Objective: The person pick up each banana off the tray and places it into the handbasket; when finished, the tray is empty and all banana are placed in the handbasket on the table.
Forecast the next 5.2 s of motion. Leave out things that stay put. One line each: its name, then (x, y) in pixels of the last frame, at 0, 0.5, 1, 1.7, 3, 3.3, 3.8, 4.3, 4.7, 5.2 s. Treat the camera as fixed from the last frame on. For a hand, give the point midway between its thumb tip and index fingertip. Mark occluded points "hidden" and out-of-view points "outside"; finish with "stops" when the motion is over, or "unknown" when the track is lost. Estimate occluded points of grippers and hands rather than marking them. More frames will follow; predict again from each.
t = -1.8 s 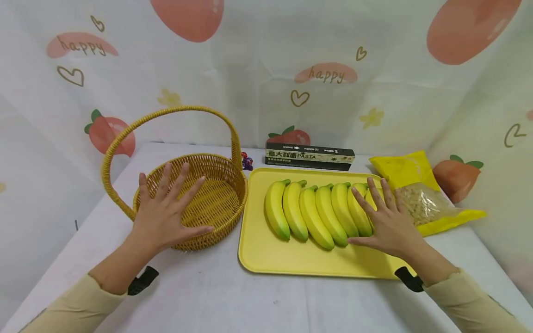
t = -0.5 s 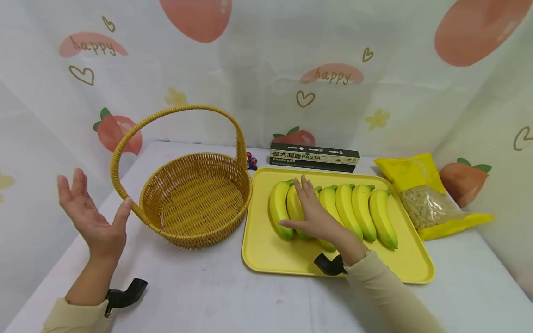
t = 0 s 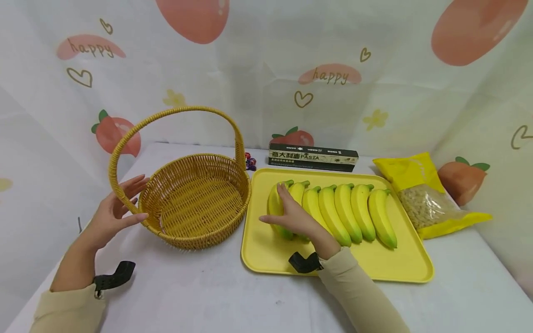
yellow banana: (275, 207) (271, 206) (270, 206) (267, 206) (265, 193) (258, 194) (238, 197) (210, 186) (189, 190) (174, 201)
left hand: (140, 195) (150, 206) (151, 214) (151, 216) (151, 217) stops
right hand: (267, 200) (265, 202) (264, 202) (265, 202) (264, 199) (260, 203) (241, 205) (209, 191) (186, 194) (167, 206)

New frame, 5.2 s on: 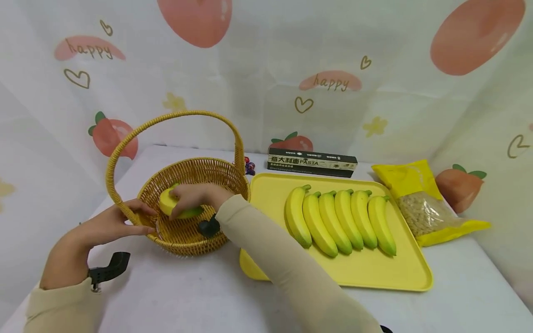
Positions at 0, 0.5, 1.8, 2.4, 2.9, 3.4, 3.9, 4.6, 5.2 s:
yellow banana: (172, 205) (166, 213) (166, 220) stops
yellow banana: (295, 216) (295, 216) (295, 216) (295, 216) (294, 216) (286, 212) (283, 206) (277, 204) (271, 192)
right hand: (164, 210) (156, 215) (206, 190) (271, 196) (285, 203) (276, 200) (279, 201) (274, 203) (269, 198)

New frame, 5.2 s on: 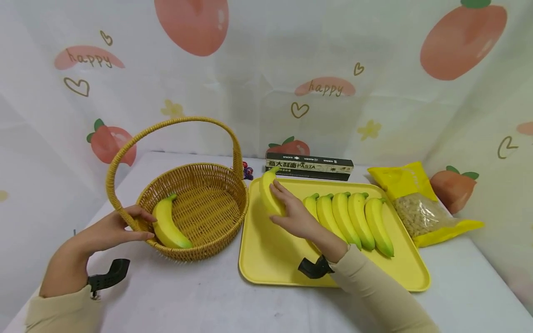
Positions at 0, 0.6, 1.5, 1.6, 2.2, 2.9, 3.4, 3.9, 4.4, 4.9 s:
yellow banana: (269, 194) (230, 195) (185, 194) (184, 195) (182, 201) (180, 219) stops
right hand: (267, 201) (231, 205) (179, 198) (177, 197) (175, 201) (176, 213) (176, 205) (192, 194) (250, 191) (292, 202)

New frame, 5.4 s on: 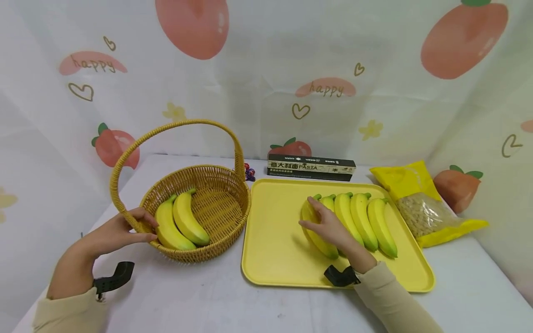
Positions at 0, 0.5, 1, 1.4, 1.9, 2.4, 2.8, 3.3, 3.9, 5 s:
yellow banana: (312, 231) (304, 227) (300, 224) (298, 222) (291, 205) (254, 198) (234, 194) (207, 189) (197, 195) (200, 210)
right hand: (302, 210) (299, 216) (295, 220) (293, 221) (289, 208) (253, 203) (232, 199) (201, 189) (188, 193) (196, 212)

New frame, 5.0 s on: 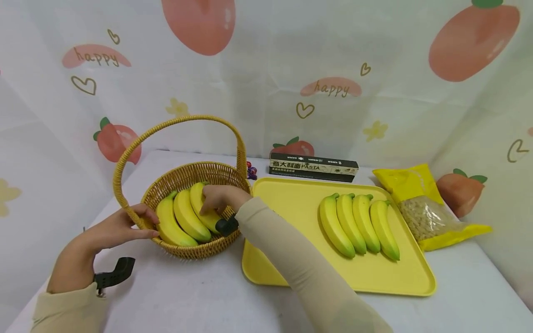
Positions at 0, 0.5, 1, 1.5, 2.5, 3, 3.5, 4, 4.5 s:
yellow banana: (332, 226) (332, 226) (332, 226) (332, 226) (322, 221) (319, 216) (316, 211) (293, 198) (261, 203)
right hand: (197, 209) (199, 194) (251, 200) (306, 215) (320, 219) unknown

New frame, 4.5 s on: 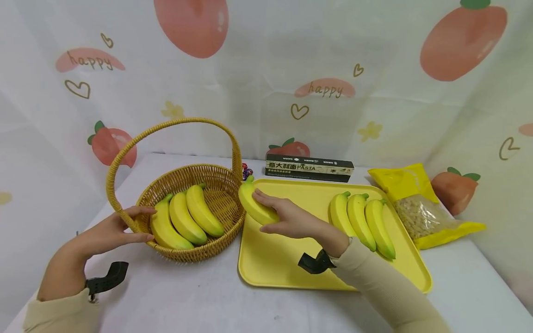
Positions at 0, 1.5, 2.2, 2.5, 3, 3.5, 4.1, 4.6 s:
yellow banana: (253, 203) (166, 204) (158, 219) (158, 223) stops
left hand: (148, 225) (143, 214) (145, 216) stops
right hand: (254, 211) (156, 206) (147, 214) (152, 216) (155, 217) (158, 224) (206, 223) (269, 227)

